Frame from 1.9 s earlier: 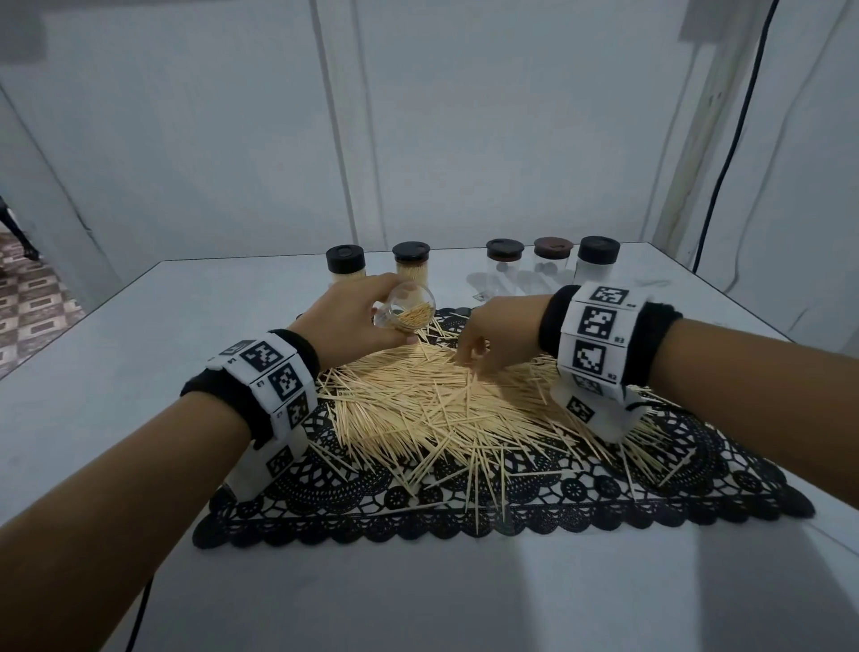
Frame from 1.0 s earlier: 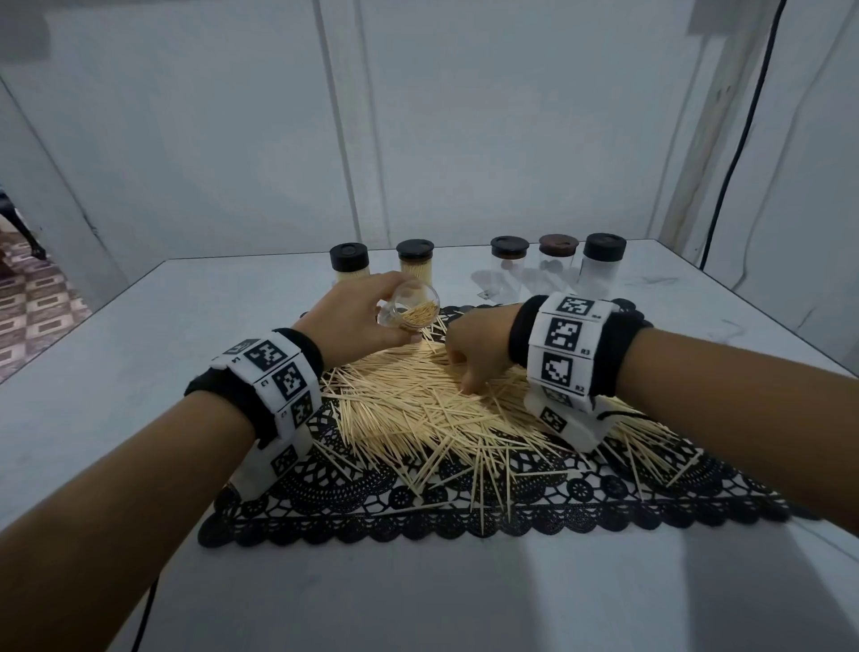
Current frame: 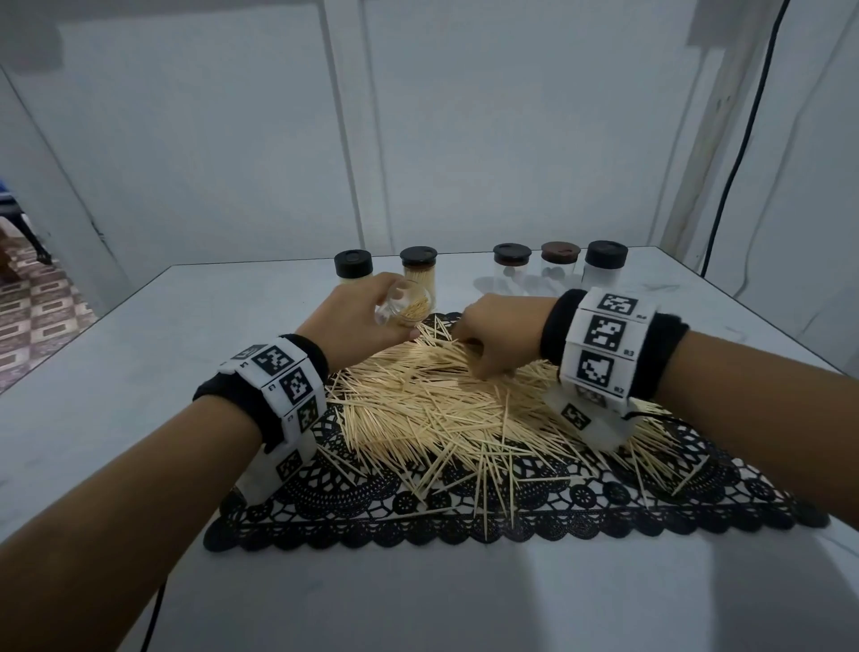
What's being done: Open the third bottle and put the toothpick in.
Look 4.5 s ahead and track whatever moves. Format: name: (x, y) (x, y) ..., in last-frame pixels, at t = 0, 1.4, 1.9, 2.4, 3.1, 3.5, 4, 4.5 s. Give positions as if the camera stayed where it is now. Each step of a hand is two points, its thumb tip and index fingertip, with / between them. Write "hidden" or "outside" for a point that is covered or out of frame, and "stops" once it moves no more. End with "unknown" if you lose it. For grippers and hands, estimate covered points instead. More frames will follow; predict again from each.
small clear plastic bottle: (405, 304) (417, 331) stops
bunch of wooden toothpicks: (452, 336) (429, 282) (428, 308) (415, 321) stops
left hand: (421, 330)/(416, 287) (435, 355)/(425, 321) (439, 355)/(436, 318) (437, 356)/(419, 327) (437, 350)/(417, 321) (439, 348)/(425, 309) (435, 349)/(418, 315) (437, 350)/(421, 319)
right hand: (469, 363)/(480, 360) (413, 283)/(421, 285) (409, 288)/(413, 291) (420, 298)/(413, 300) (423, 301)/(420, 304) (427, 296)/(418, 291) (436, 310)/(431, 308) (420, 308)/(429, 309)

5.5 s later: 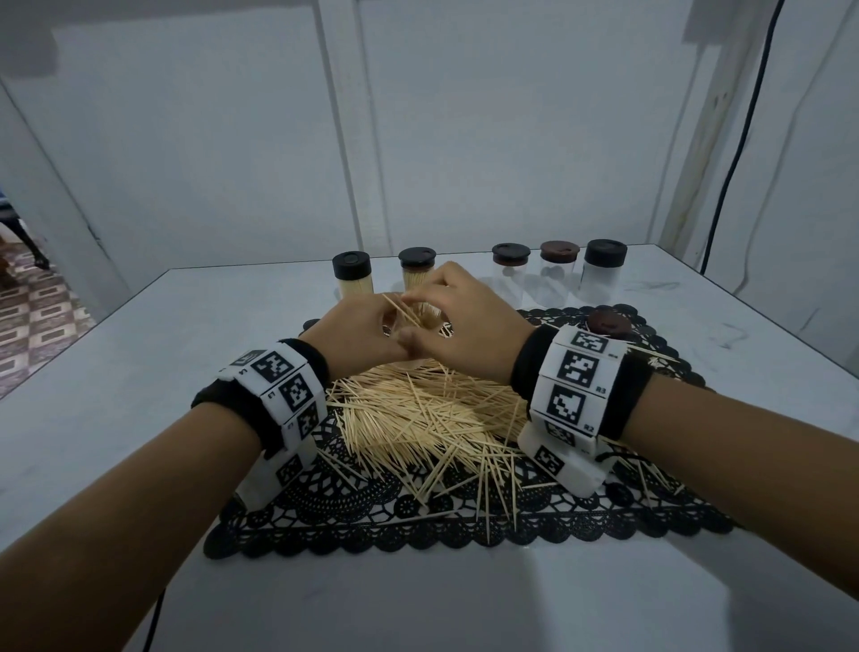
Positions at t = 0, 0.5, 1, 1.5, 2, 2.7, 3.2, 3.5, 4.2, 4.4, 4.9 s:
small clear plastic bottle: (409, 325) (410, 325) (409, 322) (413, 314) (414, 310) (411, 311) (411, 314) (411, 314) (407, 310) (404, 306) (413, 328)
bunch of wooden toothpicks: hidden hidden hidden hidden hidden hidden hidden hidden hidden (476, 332) (468, 268)
left hand: (423, 345)/(420, 327) (435, 351)/(429, 319) (434, 345)/(425, 316) (433, 341)/(428, 297) (426, 335)/(425, 282) (424, 340)/(421, 291) (425, 342)/(422, 297) (425, 342)/(422, 295) (423, 338)/(418, 293) (421, 332)/(410, 286) (431, 349)/(416, 310)
right hand: (398, 325)/(397, 295) (413, 299)/(414, 292) (422, 304)/(405, 299) (442, 290)/(426, 288) (448, 303)/(411, 282) (468, 312)/(472, 321) (467, 392)/(478, 362) (461, 380)/(477, 360) (466, 366)/(487, 358) (478, 349)/(497, 348) (456, 266)/(460, 273)

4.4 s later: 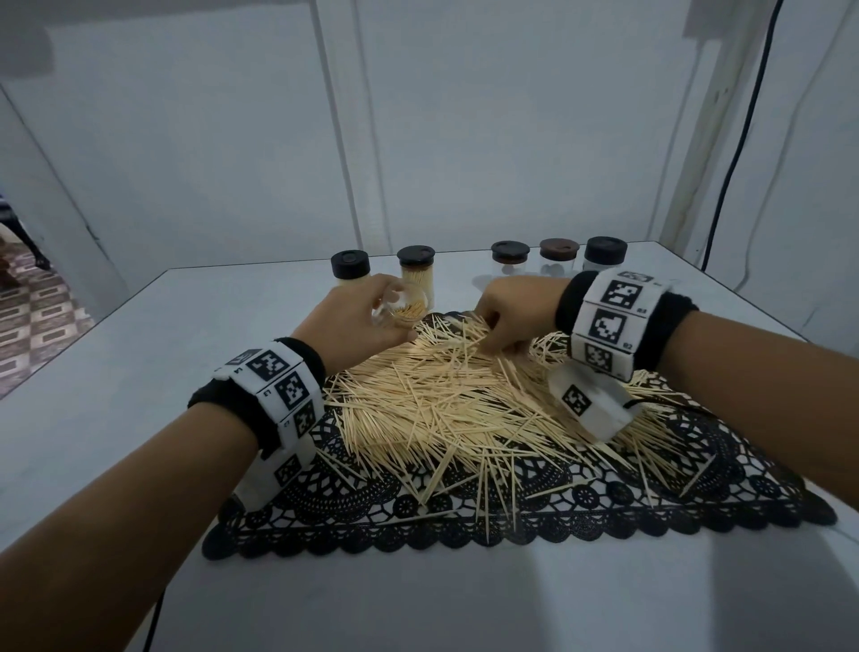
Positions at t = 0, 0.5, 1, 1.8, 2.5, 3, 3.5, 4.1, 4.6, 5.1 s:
small clear plastic bottle: (403, 305) (412, 327) (414, 328) (418, 333) (416, 331) (416, 332) (415, 333) (414, 331) stops
bunch of wooden toothpicks: (475, 331) (467, 266) (422, 277) (422, 296) (426, 283) (429, 277) (420, 313) (419, 311) stops
left hand: (420, 331)/(408, 285) (430, 348)/(415, 309) (432, 345)/(422, 311) (437, 360)/(423, 334) (433, 355)/(422, 313) (434, 351)/(426, 312) (434, 354)/(426, 315) (437, 351)/(431, 313) (434, 349)/(415, 329) (435, 344)/(417, 318)
right hand: (478, 347)/(496, 347) (454, 265)/(458, 271) (418, 270)/(419, 275) (411, 291)/(432, 317) (411, 265)/(422, 282) (418, 257)/(423, 270) (411, 295)/(416, 293) (435, 283)/(418, 284) (428, 271)/(422, 273) (439, 261)/(422, 252)

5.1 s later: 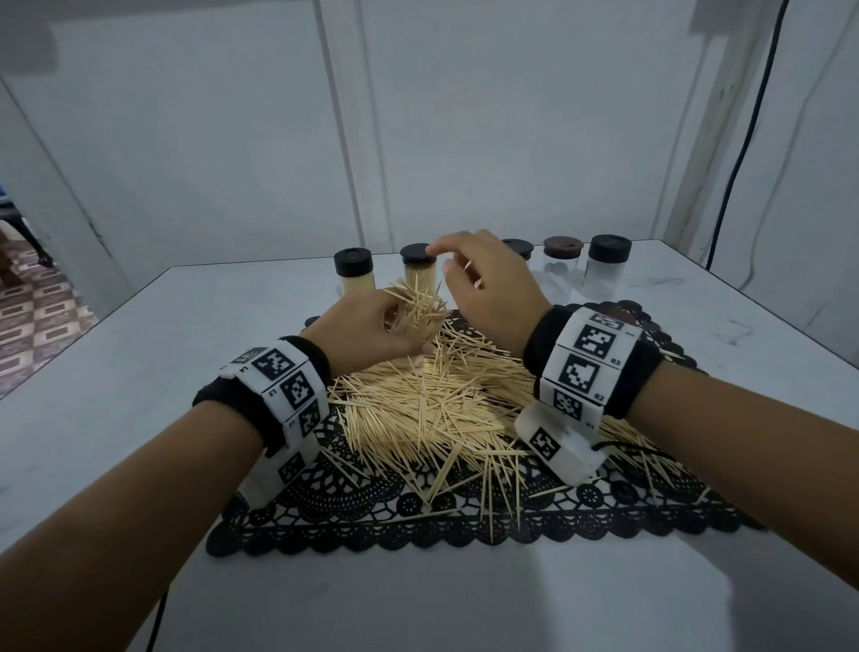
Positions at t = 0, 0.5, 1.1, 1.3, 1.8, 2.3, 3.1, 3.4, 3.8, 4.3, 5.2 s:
small clear plastic bottle: (417, 323) (412, 318) (411, 314) (410, 313) (410, 312) (408, 310) (407, 302) (406, 292) (404, 290) (405, 286) (408, 295)
left hand: (438, 342)/(420, 316) (426, 340)/(419, 324) (435, 338)/(433, 309) (436, 337)/(434, 306) (436, 337)/(435, 298) (434, 335)/(435, 290) (433, 326)/(440, 291) (429, 317)/(429, 274) (429, 314)/(422, 265) (420, 308)/(413, 255) (423, 322)/(416, 272)
right hand: (443, 259)/(426, 250) (394, 317)/(400, 289) (410, 285)/(411, 288) (415, 270)/(417, 300) (420, 269)/(417, 287) (415, 288)/(410, 290) (425, 291)/(399, 288) (429, 287)/(401, 287) (434, 287)/(405, 288) (440, 293)/(404, 269) (495, 371)/(527, 358)

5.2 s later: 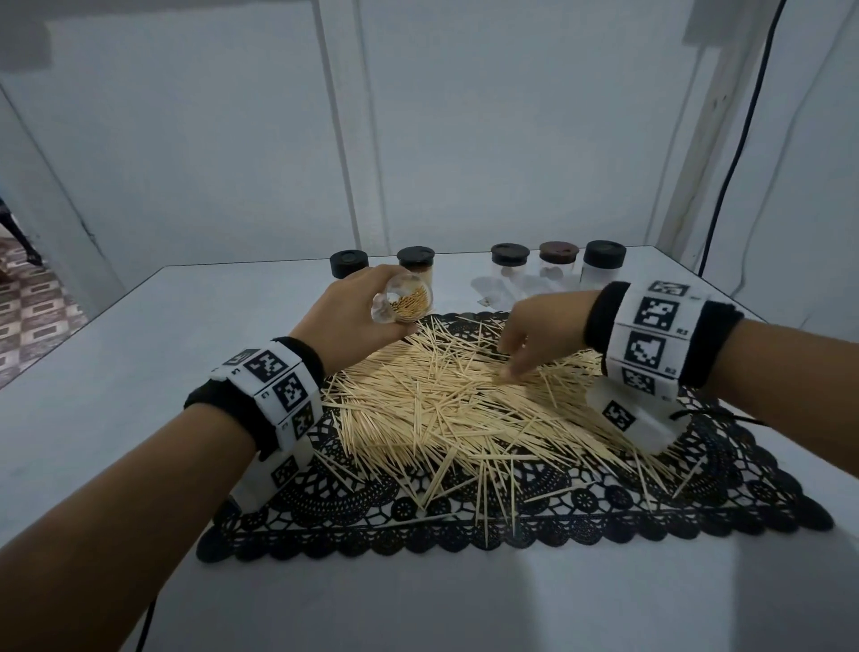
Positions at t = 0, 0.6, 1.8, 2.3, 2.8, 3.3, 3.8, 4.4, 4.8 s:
small clear plastic bottle: (404, 298) (404, 301) (418, 324) (412, 331) (417, 330) (417, 325) (414, 325) stops
bunch of wooden toothpicks: hidden hidden (437, 250) (428, 292) (418, 312) stops
left hand: (419, 325)/(413, 275) (421, 329)/(414, 279) (433, 347)/(418, 312) (436, 351)/(423, 318) (437, 354)/(422, 323) (435, 351)/(427, 308) (435, 350)/(427, 301) (435, 343)/(433, 311) (434, 345)/(432, 316)
right hand: (491, 375)/(522, 362) (488, 387)/(514, 374) (423, 254)/(425, 256) (403, 302)/(413, 317) (421, 287)/(426, 289) (437, 298)/(413, 284) (426, 294)/(415, 291) (430, 305)/(407, 297) (409, 302)/(416, 306)

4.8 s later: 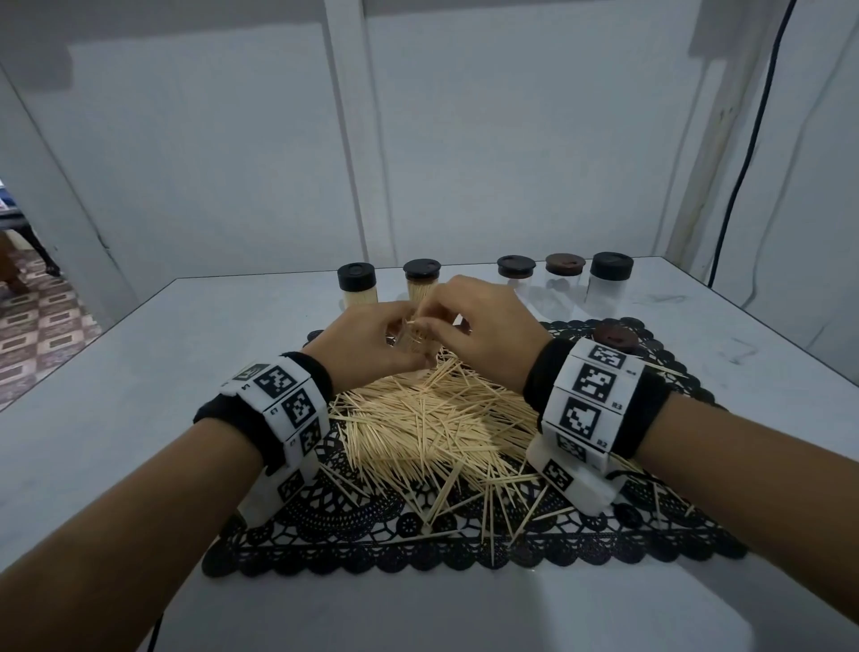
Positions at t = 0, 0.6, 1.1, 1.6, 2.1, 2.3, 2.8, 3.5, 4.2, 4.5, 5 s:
small clear plastic bottle: (417, 333) (422, 328) (420, 324) (418, 325) (417, 321) (416, 318) (414, 315) (412, 314) (414, 315) (411, 318) (418, 337)
bunch of wooden toothpicks: hidden hidden hidden hidden hidden hidden hidden hidden hidden (498, 348) (469, 268)
left hand: (440, 358)/(438, 329) (441, 354)/(432, 306) (437, 349)/(429, 305) (440, 352)/(435, 311) (437, 344)/(425, 298) (435, 344)/(431, 299) (432, 340)/(431, 286) (427, 341)/(422, 288) (429, 343)/(426, 290) (428, 346)/(424, 301) (435, 360)/(422, 316)
right hand: (415, 316)/(422, 319) (438, 290)/(430, 276) (442, 277)/(445, 270) (434, 299)/(419, 302) (449, 304)/(416, 287) (444, 316)/(404, 318) (443, 302)/(420, 296) (508, 425)/(537, 395) (499, 401)/(522, 396) (492, 358)/(518, 355) (456, 272)/(460, 276)

